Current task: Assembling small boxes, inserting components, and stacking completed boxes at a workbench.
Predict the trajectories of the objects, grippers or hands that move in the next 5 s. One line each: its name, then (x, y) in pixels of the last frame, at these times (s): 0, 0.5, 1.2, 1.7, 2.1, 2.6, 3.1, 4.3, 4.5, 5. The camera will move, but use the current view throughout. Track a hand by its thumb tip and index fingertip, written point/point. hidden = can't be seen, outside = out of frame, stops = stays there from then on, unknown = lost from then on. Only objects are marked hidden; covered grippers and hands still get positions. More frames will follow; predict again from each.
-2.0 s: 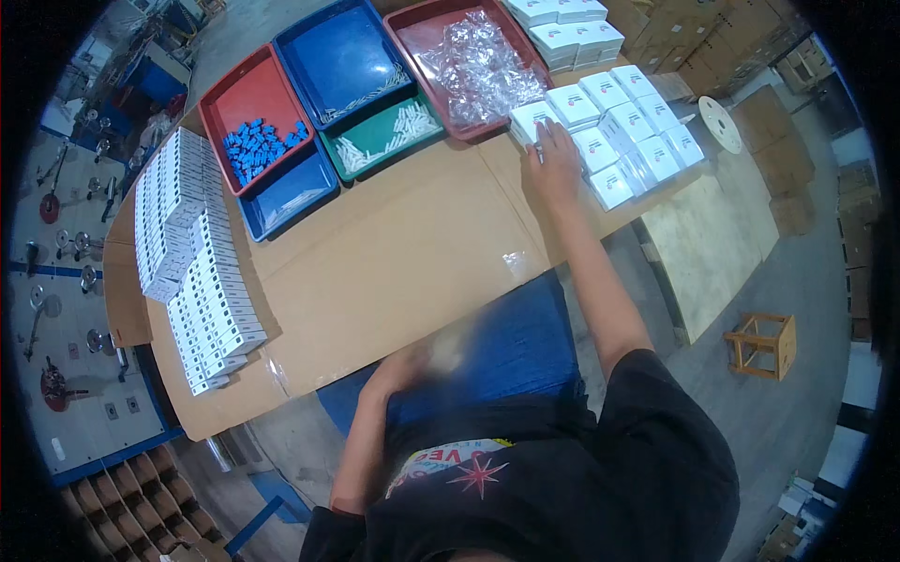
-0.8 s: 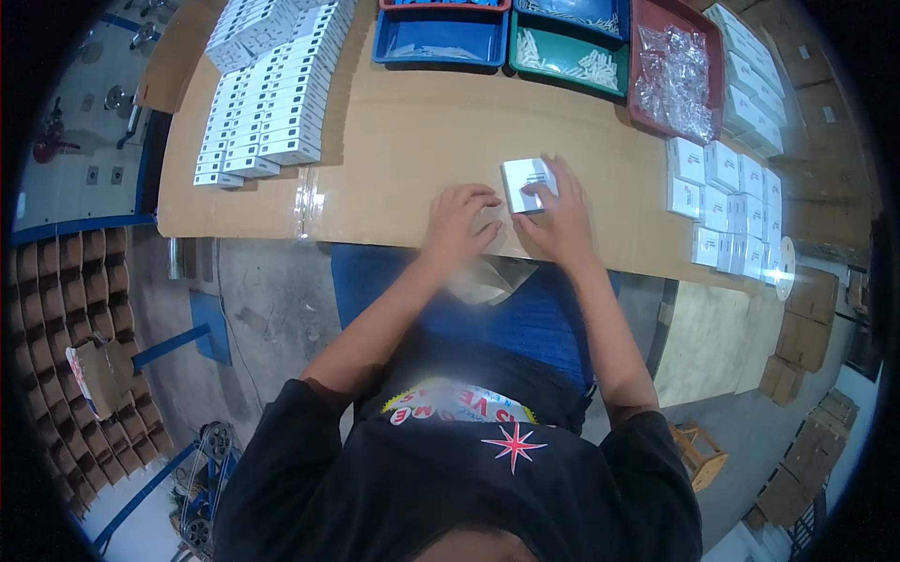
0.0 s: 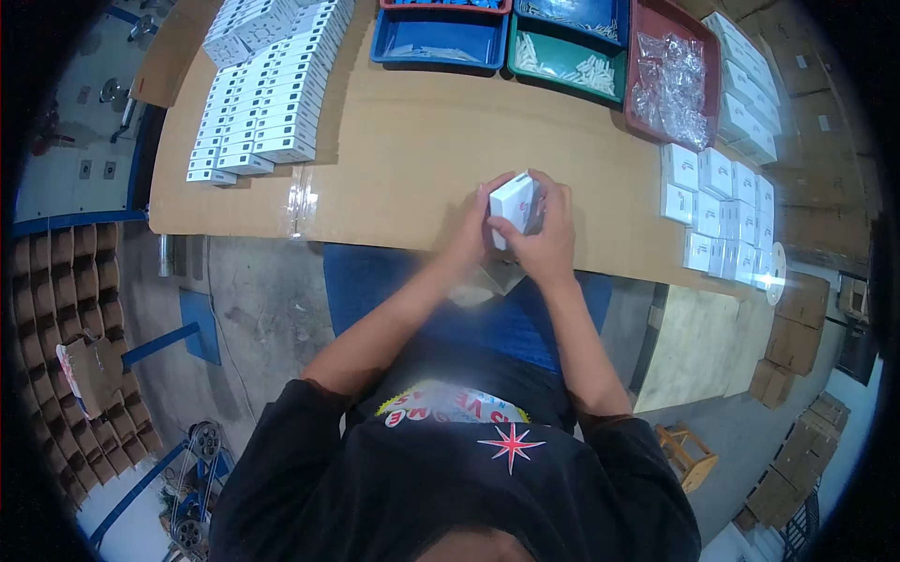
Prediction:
white square box base: (506, 207) (495, 224) (497, 221) (483, 208) (492, 209) (496, 202) (496, 189) stops
white square box lid: (515, 205) (505, 222) (504, 218) (499, 220) (559, 208) (550, 198) stops
small clear plastic bag: hidden hidden hidden hidden hidden hidden hidden (678, 133) (673, 139) (646, 153)
left hand: (484, 184)/(511, 179) (487, 193)/(516, 218) (481, 199)/(512, 215) (451, 185)/(487, 200) (470, 170)/(506, 174) (486, 195)/(473, 168) (500, 224)/(468, 166) (492, 213)/(461, 163) (490, 210)/(460, 163) (482, 205)/(465, 171)
right hand: (487, 222)/(532, 176) (486, 221)/(499, 202) (488, 210)/(498, 203) (481, 211)/(503, 211) (547, 195)/(559, 201) (527, 214)/(536, 206) (629, 149)/(633, 147) (668, 132)/(672, 134) (668, 133)/(669, 136) (649, 161)/(648, 162)

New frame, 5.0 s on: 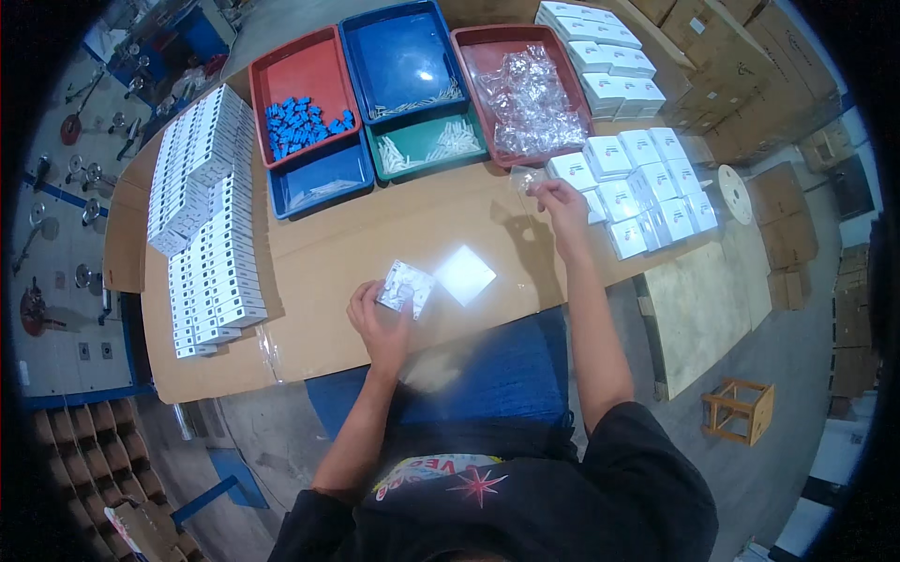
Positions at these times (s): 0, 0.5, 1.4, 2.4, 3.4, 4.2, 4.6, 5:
small clear plastic bag: (527, 181) (443, 296) (431, 298) (423, 299) (385, 303) (391, 293) (401, 296) (407, 297)
white plastic wall plug: hidden hidden hidden hidden (441, 146) (439, 225) (405, 287) (406, 289)
left hand: (408, 303)/(381, 283) (437, 280)/(440, 275) (413, 287)/(425, 290) (412, 288)/(410, 289) (374, 300)/(384, 311) (376, 293)/(386, 294) (387, 294)/(394, 290) (398, 297)/(397, 291)
right hand: (533, 187)/(533, 188) (457, 286)/(454, 287) (438, 294)/(438, 282) (436, 296)/(433, 277) (445, 148)/(443, 145) (444, 228)/(442, 224) (412, 285)/(409, 281) (413, 288)/(413, 283)

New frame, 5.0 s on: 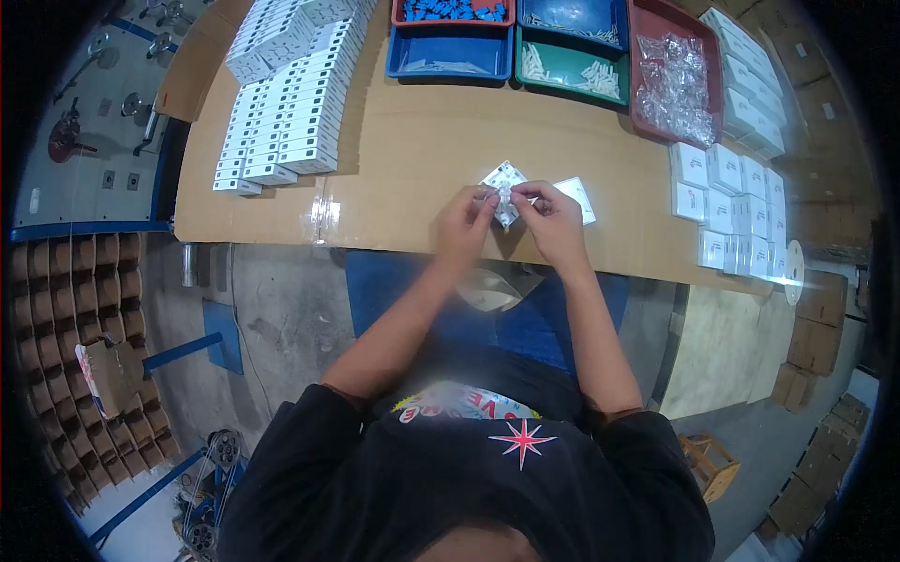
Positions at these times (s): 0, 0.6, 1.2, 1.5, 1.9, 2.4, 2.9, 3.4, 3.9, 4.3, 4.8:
small clear plastic bag: (502, 204) (505, 208) (503, 211) (506, 210) (508, 211) (507, 212) (468, 202) (468, 203) (475, 198) (492, 199) (498, 206)
white plastic wall plug: hidden hidden hidden hidden hidden hidden hidden (568, 75) (557, 116) (497, 186) (497, 195)
left hand: (493, 200)/(492, 195) (502, 207)/(504, 198) (486, 195)/(502, 197) (486, 193)/(502, 200) (502, 207)/(506, 202) (498, 204)/(500, 202) (459, 190)/(465, 191) (460, 189)/(460, 193) (458, 188)/(467, 193) (472, 187)/(482, 190) (484, 192)/(495, 191)
right hand: (514, 197)/(514, 192) (512, 201)/(514, 196) (512, 206)/(515, 202) (516, 201)/(518, 201) (519, 201)/(523, 198) (518, 208)/(525, 205) (571, 85)/(573, 81) (567, 74)/(570, 74) (563, 110)/(561, 110) (502, 187)/(504, 184) (503, 197)/(505, 194)

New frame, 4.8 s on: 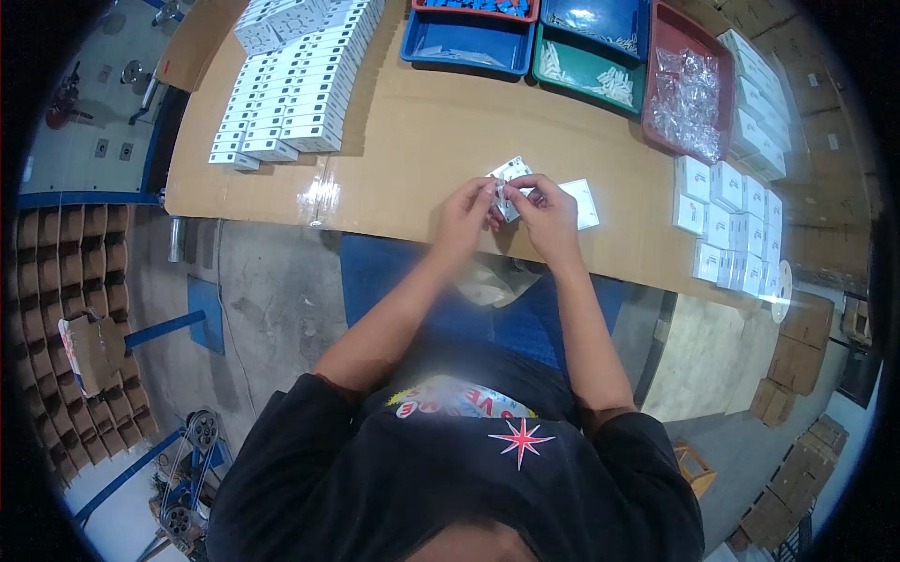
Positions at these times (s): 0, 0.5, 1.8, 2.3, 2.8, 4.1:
small clear plastic bag: (502, 201) (498, 202) (478, 202) (478, 206) (481, 209) (511, 202)
small metal screw: hidden hidden hidden (582, 31) (595, 88) (515, 195)
left hand: (490, 185)/(500, 185) (486, 184)/(495, 182) (470, 194)/(479, 196) (471, 198)/(479, 201) (476, 203)/(480, 206) (510, 203)/(512, 193)
right hand: (508, 192)/(511, 189) (499, 205)/(501, 195) (593, 33)/(590, 29) (588, 34)/(587, 32) (597, 87)/(597, 91) (523, 199)/(526, 197)

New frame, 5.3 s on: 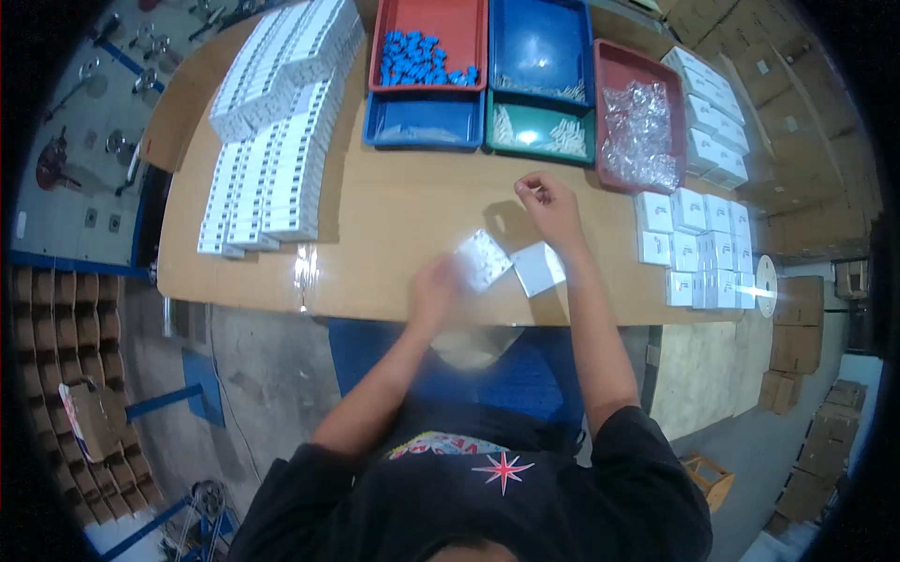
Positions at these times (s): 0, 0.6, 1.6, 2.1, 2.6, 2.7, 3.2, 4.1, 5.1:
small clear plastic bag: (460, 267) (461, 274) (471, 268) (481, 271) (481, 273) (481, 273) (477, 270) (483, 271) (467, 273)
small metal screw: hidden (510, 78) (526, 172) (486, 260) (481, 262) (480, 263) hidden hidden hidden
right hand: (518, 187)/(521, 187) (516, 78)/(510, 71) (522, 171)/(522, 167) (491, 264)/(491, 256) (485, 261)/(487, 256) (484, 262)/(485, 258) (482, 262)/(482, 257) (495, 261)/(498, 258) (453, 133)/(450, 129)

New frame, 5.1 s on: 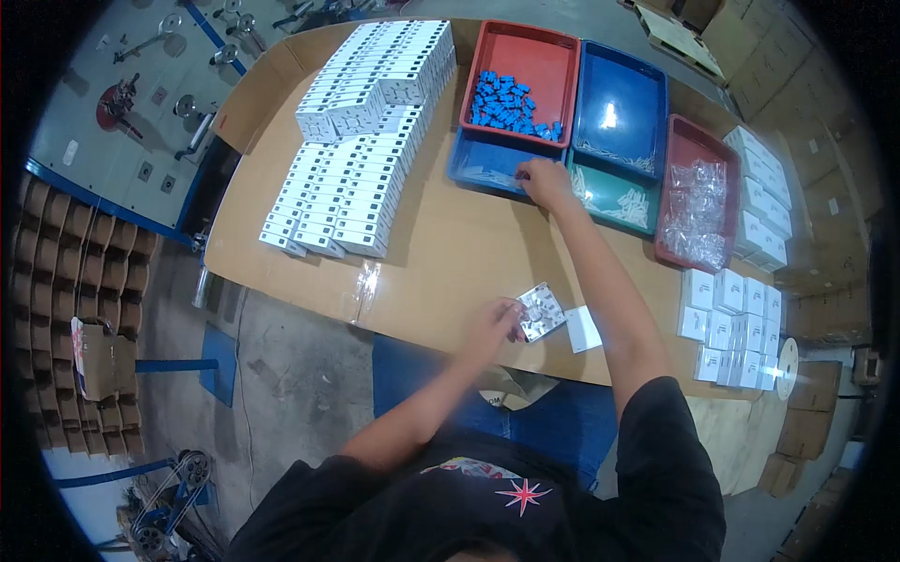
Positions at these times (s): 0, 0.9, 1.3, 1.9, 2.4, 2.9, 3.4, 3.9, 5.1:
small clear plastic bag: (517, 319) (524, 313) (532, 315) (532, 317) (537, 320) (534, 321) (532, 317) (535, 319) (530, 331)
thin translucent stick: (515, 178) (559, 290) (550, 309) (552, 310) (542, 310) (534, 312) hidden hidden hidden
left hand: (514, 306)/(522, 310) (517, 304)/(525, 303) (518, 303)/(526, 303) (523, 306)/(527, 304) (530, 313)/(532, 306) (528, 309)/(533, 307) (523, 308)/(528, 303) (527, 315)/(530, 308) (529, 319)/(532, 318)
right hand: (524, 181)/(522, 177) (568, 291)/(568, 288) (562, 314)/(563, 310) (563, 314)/(564, 311) (554, 312)/(555, 308) (538, 313)/(541, 308) (541, 316)/(542, 309) (542, 319)/(543, 315) (538, 327)/(537, 324)

